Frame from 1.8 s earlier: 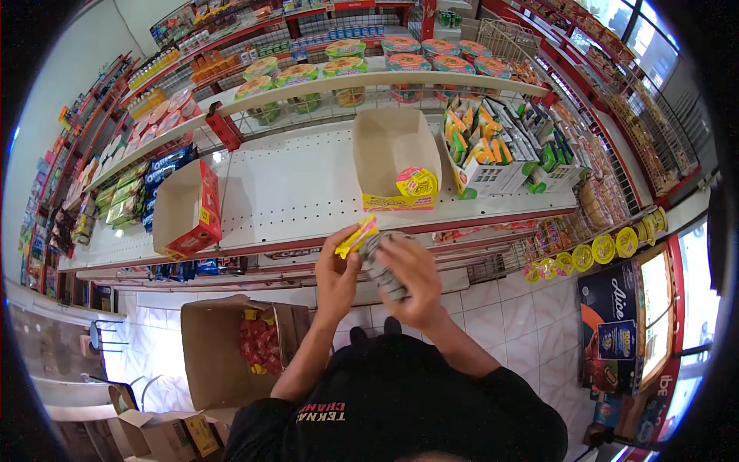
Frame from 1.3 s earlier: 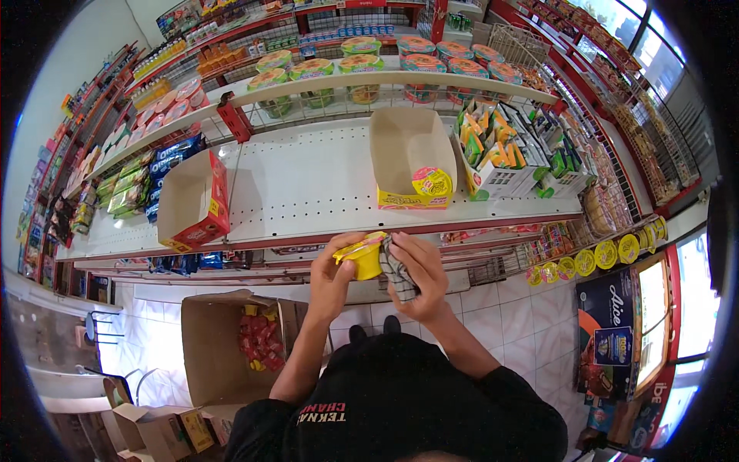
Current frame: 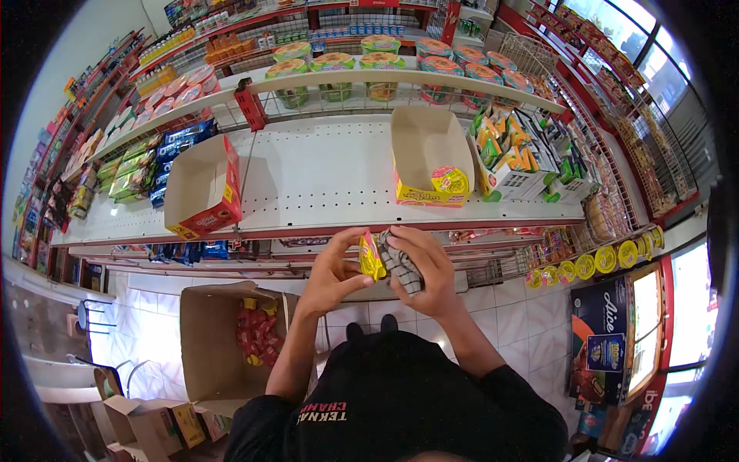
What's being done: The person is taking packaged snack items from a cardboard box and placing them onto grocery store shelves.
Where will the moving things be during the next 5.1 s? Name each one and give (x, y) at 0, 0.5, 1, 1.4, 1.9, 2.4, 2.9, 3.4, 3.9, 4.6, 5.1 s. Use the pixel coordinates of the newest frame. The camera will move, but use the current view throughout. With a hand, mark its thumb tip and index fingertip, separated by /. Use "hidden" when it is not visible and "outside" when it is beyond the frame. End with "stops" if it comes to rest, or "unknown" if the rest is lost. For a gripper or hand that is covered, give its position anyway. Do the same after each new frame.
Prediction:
grey checkered cloth: (401, 266) (389, 288) (379, 283) (388, 255) (381, 271) (374, 255) (373, 259) (365, 267) (361, 271) (373, 252) (452, 236)
yellow snack cup: (371, 255) (366, 252) (360, 250) (360, 260) (358, 249) (344, 238) (346, 241) (343, 256) (326, 268) (338, 252) (412, 167)
left hand: (372, 283)/(363, 229) (360, 269)/(353, 228) (349, 264)/(348, 231) (360, 269)/(351, 239) (358, 258)/(353, 238) (349, 250)/(350, 224) (351, 256)/(347, 226) (350, 285)/(329, 228) (332, 290)/(329, 246) (340, 276)/(334, 228) (412, 195)/(396, 141)
right hand: (391, 277)/(392, 242) (377, 291)/(379, 261) (372, 297)/(373, 261) (382, 262)/(382, 232) (373, 285)/(379, 255) (371, 270)/(370, 239) (369, 269)/(371, 239) (362, 267)/(362, 246) (356, 261)/(358, 251) (372, 262)/(373, 229) (457, 239)/(459, 215)

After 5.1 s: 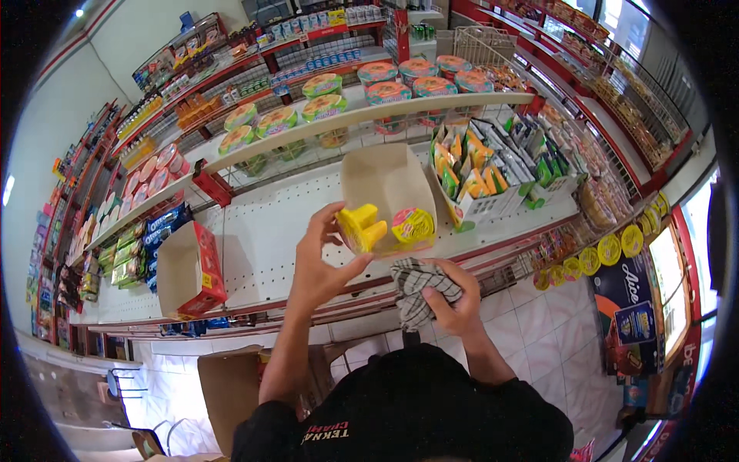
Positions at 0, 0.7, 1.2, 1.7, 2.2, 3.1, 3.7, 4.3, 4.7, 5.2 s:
grey checkered cloth: (418, 289) (429, 263) (385, 327) (297, 372) (295, 405) (295, 402) (237, 398) (283, 350) (348, 337) (395, 346)
yellow snack cup: (361, 228) (373, 236) stops
yellow snack cup: (280, 409) (280, 409) (280, 409) (280, 409) (280, 409) (279, 407) (214, 394) (270, 370) (331, 351) (375, 324)
left hand: (368, 256)/(341, 203) (379, 241)/(383, 219) (305, 324)/(316, 308) (294, 375)/(283, 371) (286, 398)/(294, 399) (288, 407)/(288, 405) (225, 392)/(232, 385) (260, 354)/(273, 346) (314, 328)/(331, 322) (355, 313)/(373, 314)
right hand: (424, 291)/(422, 265) (435, 261)/(425, 239) (393, 333)/(370, 316) (295, 371)/(293, 365) (291, 403)/(290, 395) (289, 397)/(291, 389) (248, 401)/(230, 393) (294, 370)/(277, 352) (353, 355)/(343, 331) (401, 358)/(394, 340)

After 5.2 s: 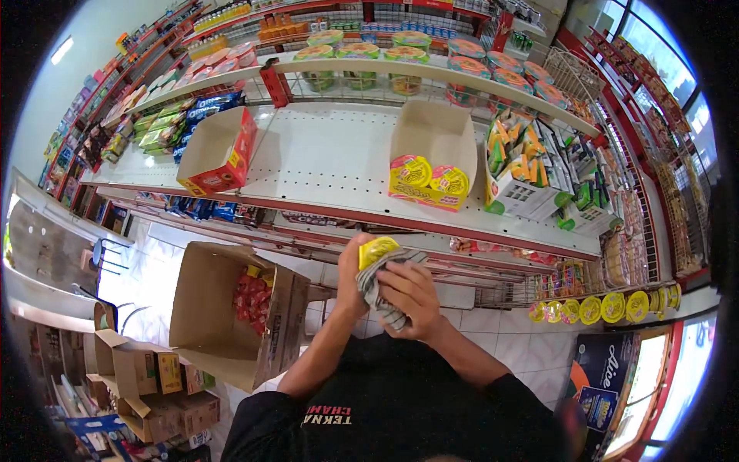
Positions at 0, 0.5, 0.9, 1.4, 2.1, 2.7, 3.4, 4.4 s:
grey checkered cloth: (385, 286) (385, 286) (385, 287) (374, 280) (375, 268) (372, 267) (349, 282) (330, 286)
yellow snack cup: (376, 251) (366, 260) (365, 259) (343, 250) (336, 251) (334, 260) (329, 252) (313, 260)
left hand: (360, 240)/(377, 250) (346, 240)/(366, 248) (344, 242)/(364, 247) (350, 268)/(343, 242) (339, 258)/(338, 249) (328, 260)/(339, 264) (332, 262)/(337, 250) (312, 265)/(325, 259)
right hand: (385, 302)/(387, 279) (383, 305)/(383, 279) (386, 304)/(385, 279) (375, 286)/(378, 259) (368, 271)/(377, 247) (360, 278)/(373, 249) (342, 296)/(351, 277) (321, 308)/(327, 293)

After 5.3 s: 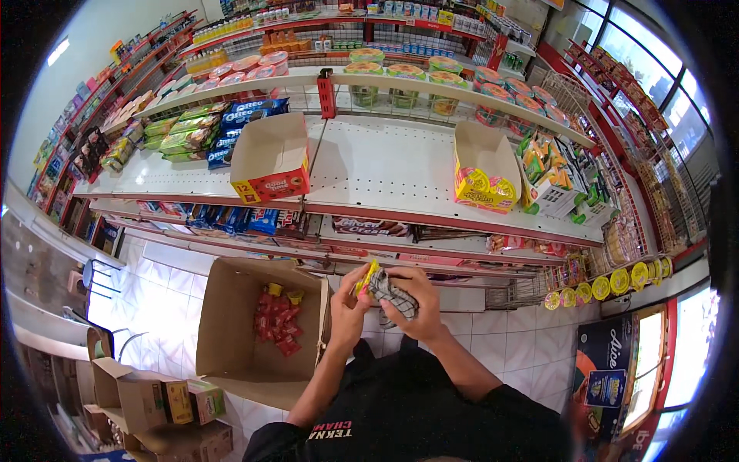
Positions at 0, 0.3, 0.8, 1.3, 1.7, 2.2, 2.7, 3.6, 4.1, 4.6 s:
grey checkered cloth: (393, 296) (391, 294) (379, 296) (398, 293) (443, 261) (498, 236) (514, 216) (475, 248) (325, 295) (313, 322)
yellow snack cup: (367, 277) (367, 291) (352, 289) (368, 272) (404, 242) (480, 173) (493, 158) (497, 165) stops
left hand: (367, 288)/(366, 267) (366, 302)/(364, 274) (343, 293)/(353, 289) (358, 281)/(371, 279) (393, 250)/(401, 252) (477, 191)/(475, 160) (486, 172)/(485, 157) (428, 182)/(427, 180) (318, 300)/(311, 293) (295, 304)/(298, 307)
right hand: (385, 301)/(391, 280) (390, 280)/(387, 273) (377, 291)/(377, 275) (392, 293)/(399, 276) (432, 260)/(445, 246) (501, 231)/(512, 218) (518, 214)/(526, 201) (478, 257)/(484, 235) (322, 298)/(320, 285) (311, 322)/(311, 308)

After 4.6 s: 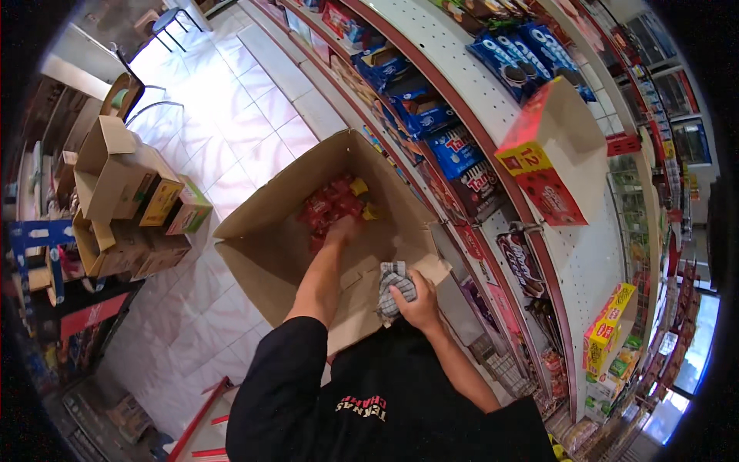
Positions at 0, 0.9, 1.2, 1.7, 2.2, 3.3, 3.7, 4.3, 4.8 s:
grey checkered cloth: (395, 289) (401, 281) (425, 254) (491, 293) (536, 352) (554, 378) (552, 379) (553, 379) (563, 369)
yellow snack cup: (368, 211) (378, 219) (397, 236) (461, 288) (519, 320) (538, 351) (539, 353) (547, 341) (540, 353)
left hand: (367, 221)/(364, 222) (371, 217)/(368, 206) (389, 238)/(388, 214) (451, 302)/(472, 264) (505, 336)/(540, 316) (528, 362)/(561, 346) (530, 362)/(563, 349) (529, 358)/(563, 345) (529, 365)/(560, 349)
right hand: (393, 288)/(405, 273) (399, 276)/(412, 267) (425, 253)/(440, 240) (478, 308)/(495, 286) (522, 360)/(546, 341) (544, 379)/(560, 373) stops

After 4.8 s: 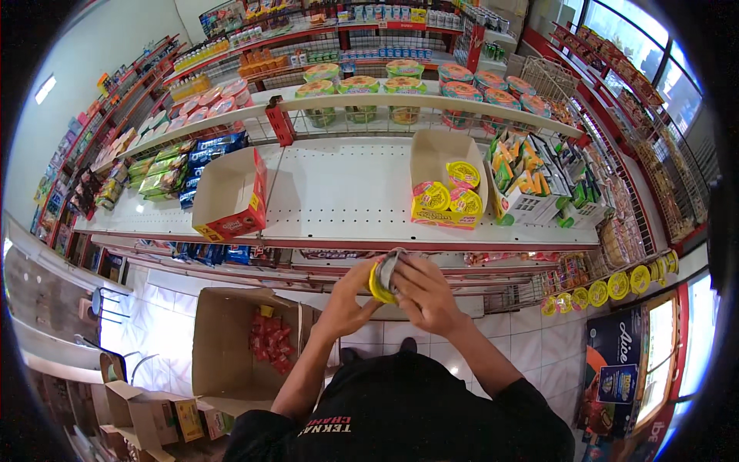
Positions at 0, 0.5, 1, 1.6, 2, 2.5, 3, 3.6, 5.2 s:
grey checkered cloth: (390, 270) (408, 274) (468, 272) (462, 269) (432, 265) (386, 283) (354, 290) (347, 299) (480, 227)
yellow snack cup: (380, 282) (394, 288) (428, 269) (431, 266) (403, 274) (353, 267) (329, 275) (325, 284) (427, 171)
left hand: (380, 299)/(380, 261) (395, 299)/(398, 266) (435, 288)/(420, 254) (427, 277)/(418, 260) (402, 286)/(390, 263) (372, 286)/(360, 248) (332, 288)/(335, 259) (309, 286)/(326, 270) (426, 170)/(422, 158)
right hand: (398, 297)/(390, 279) (404, 297)/(396, 270) (459, 288)/(462, 264) (452, 274)/(456, 252) (423, 274)/(423, 250) (384, 294)/(390, 271) (351, 313)/(344, 291) (342, 316)/(344, 302) (477, 225)/(476, 207)

